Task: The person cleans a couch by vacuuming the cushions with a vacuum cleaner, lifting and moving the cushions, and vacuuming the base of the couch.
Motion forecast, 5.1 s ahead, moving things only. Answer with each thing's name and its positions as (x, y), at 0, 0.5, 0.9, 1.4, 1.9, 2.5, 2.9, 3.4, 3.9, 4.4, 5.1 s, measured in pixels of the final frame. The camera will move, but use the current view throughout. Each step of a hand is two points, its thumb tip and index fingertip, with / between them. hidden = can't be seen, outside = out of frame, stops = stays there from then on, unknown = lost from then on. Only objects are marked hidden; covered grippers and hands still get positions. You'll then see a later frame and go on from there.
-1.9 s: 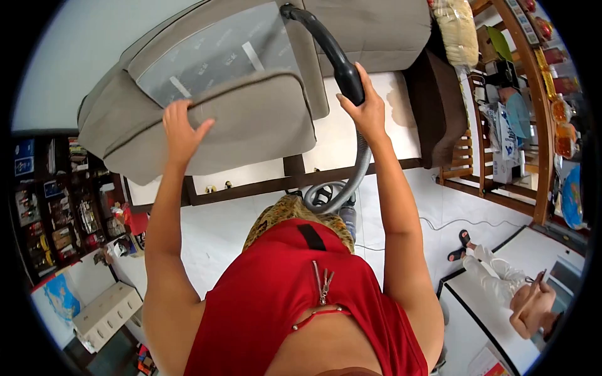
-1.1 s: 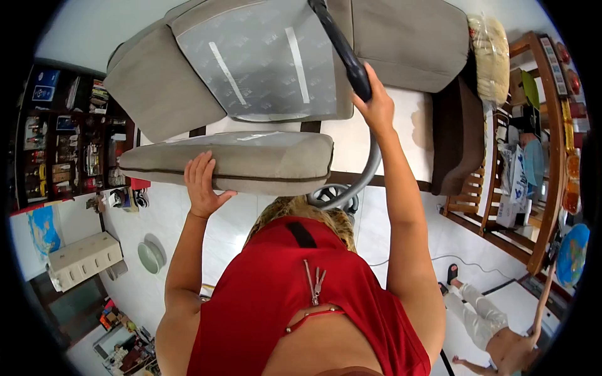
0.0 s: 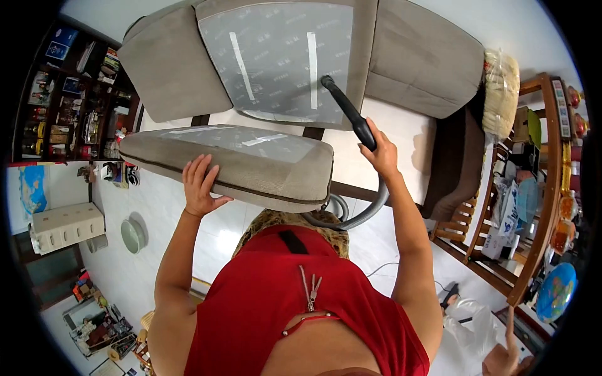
vacuum hose with black handle and nozzle: (362, 130) (358, 119) (343, 117) (371, 132) (379, 122) (358, 137) (346, 119) (354, 129) (365, 135) (365, 130) (358, 126)
gray couch cushion with dark piping: (232, 165) (233, 164) (238, 158) (238, 131) (240, 105) (238, 136) (243, 143) (242, 144) (241, 146) stops
left hand: (234, 197)/(217, 165) (233, 194)/(216, 161) (234, 185)/(217, 150) (234, 150)/(221, 113) (234, 124)/(228, 88) (232, 167)/(220, 136) (231, 171)/(219, 142) (232, 169)/(219, 141) (232, 175)/(218, 146) stops
right hand: (361, 144)/(369, 116) (357, 131)/(363, 105) (343, 133)/(349, 103) (366, 145)/(378, 119) (368, 133)/(391, 111) (355, 152)/(366, 125) (347, 138)/(352, 110) (354, 144)/(359, 116) (364, 149)/(368, 123) (363, 142)/(369, 117) (355, 140)/(363, 112)

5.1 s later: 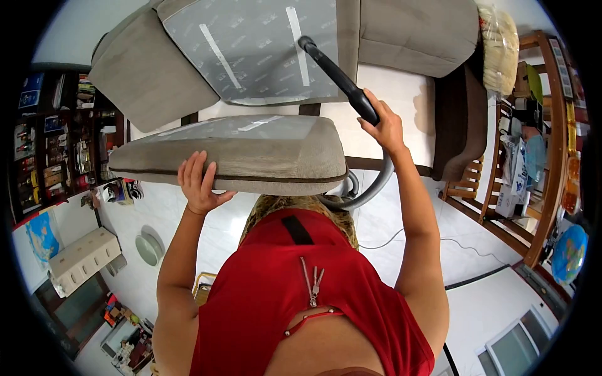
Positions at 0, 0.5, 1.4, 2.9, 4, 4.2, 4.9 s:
vacuum hose with black handle and nozzle: (362, 104) (356, 92) (360, 99) (432, 90) (486, 167) (489, 177) (485, 170)
gray couch cushion with dark piping: (233, 155) (234, 153) (233, 155) (265, 76) (260, 62) stops
left hand: (236, 188)/(214, 161) (236, 185)/(213, 159) (236, 186)/(212, 160) (239, 43)/(222, 16) (294, 190)/(295, 173) (296, 182)/(296, 167) (294, 155)/(295, 143)
right hand: (361, 120)/(366, 89) (355, 110)/(364, 78) (357, 115)/(366, 83) (414, 100)/(445, 85) (479, 165)/(492, 167) (483, 174)/(496, 178) (480, 163)/(491, 174)

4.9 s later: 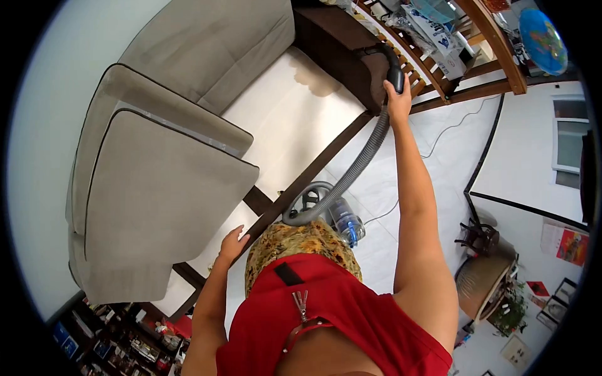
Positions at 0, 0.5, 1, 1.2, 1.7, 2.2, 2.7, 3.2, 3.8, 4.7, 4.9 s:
vacuum hose with black handle and nozzle: (396, 78) (398, 90) (424, 99) (406, 109) (420, 128) (386, 128) (403, 118) (399, 143) (400, 155) (393, 145) (399, 114)
left hand: (249, 236)/(242, 226) (294, 214)/(288, 200) (371, 167)/(356, 141) (359, 167)/(348, 151) (362, 175)/(361, 158) (343, 186)/(335, 171) (359, 170)/(351, 155) (354, 192)/(348, 177) (356, 201)/(350, 185) (348, 196)/(340, 183) (357, 165)/(345, 153)
right hand: (384, 81)/(405, 74) (387, 91)/(410, 90) (419, 95)/(425, 99) (405, 103)/(415, 107) (422, 122)/(422, 125) (396, 111)/(403, 108) (417, 100)/(418, 102) (414, 118)/(417, 117) (409, 129)/(414, 126) (409, 117)/(414, 114) (411, 96)/(414, 97)

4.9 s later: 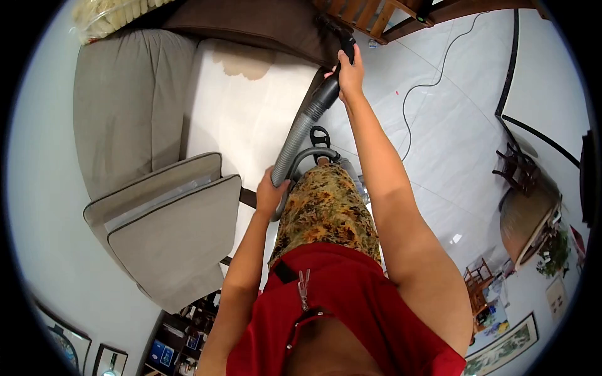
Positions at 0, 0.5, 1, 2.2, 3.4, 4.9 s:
vacuum hose with black handle and nozzle: (328, 91) (336, 137) (329, 140) (341, 98) (322, 120) (275, 122)
left hand: (289, 183)/(274, 170) (288, 209)/(281, 193) (286, 209)/(279, 192) (287, 184)/(275, 168) (318, 208)/(311, 194) (295, 219)/(286, 211)
right hand: (338, 55)/(352, 47) (351, 95)/(364, 82) (336, 101)/(353, 84) (352, 69)/(368, 60) (309, 104)/(307, 81) (263, 108)/(265, 86)

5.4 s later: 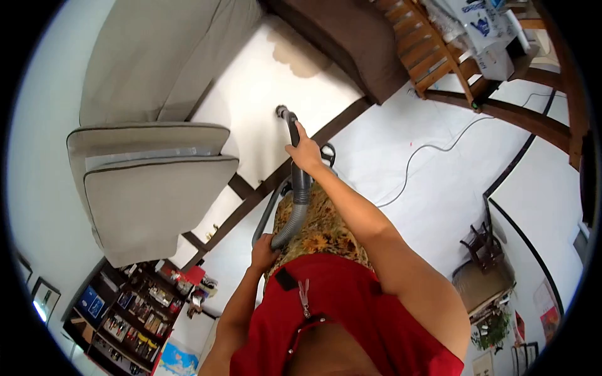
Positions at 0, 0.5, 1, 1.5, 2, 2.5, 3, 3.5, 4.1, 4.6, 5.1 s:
vacuum hose with black handle and nozzle: (300, 164) (352, 33) (451, 37) (395, 45) (382, 66) outside (336, 29) outside outside outside (399, 89)
left hand: (280, 250)/(276, 237) (387, 172)/(375, 153) (522, 250)/(531, 229) (385, 175)/(384, 148) (187, 180)/(178, 175) (90, 168)/(74, 165) (91, 148)/(76, 146) (90, 141)/(74, 128) (92, 140)/(79, 117) (94, 133)/(80, 114) (93, 132)/(79, 118)
right hand: (289, 148)/(300, 122) (318, 12)/outside (441, 43)/(395, 10) (380, 48)/(361, 10) (376, 69)/(362, 29) outside (331, 38)/outside outside outside outside (392, 96)/(387, 50)

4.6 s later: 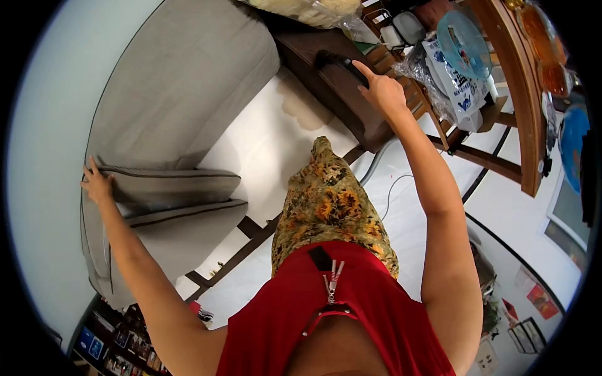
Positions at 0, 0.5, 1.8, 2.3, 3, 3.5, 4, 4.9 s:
vacuum hose with black handle and nozzle: (373, 85) (414, 165) (394, 125) (413, 150) (382, 96) (419, 148) (411, 146) (378, 137)
clear plastic bag of pale yellow food: (306, 9) (306, 9) outside outside (229, 245) (248, 252) outside (345, 9)
left hand: (107, 178)/(89, 156) (109, 179)/(90, 161) outside outside (211, 307)/(206, 308) (212, 299)/(208, 290) unknown
right hand: (364, 92)/(357, 63) (408, 168)/(411, 141) (374, 105)/(363, 82) (403, 150)/(402, 123) (374, 103)/(368, 74) (412, 152)/(410, 125) (405, 154)/(405, 127) (367, 135)/(355, 108)

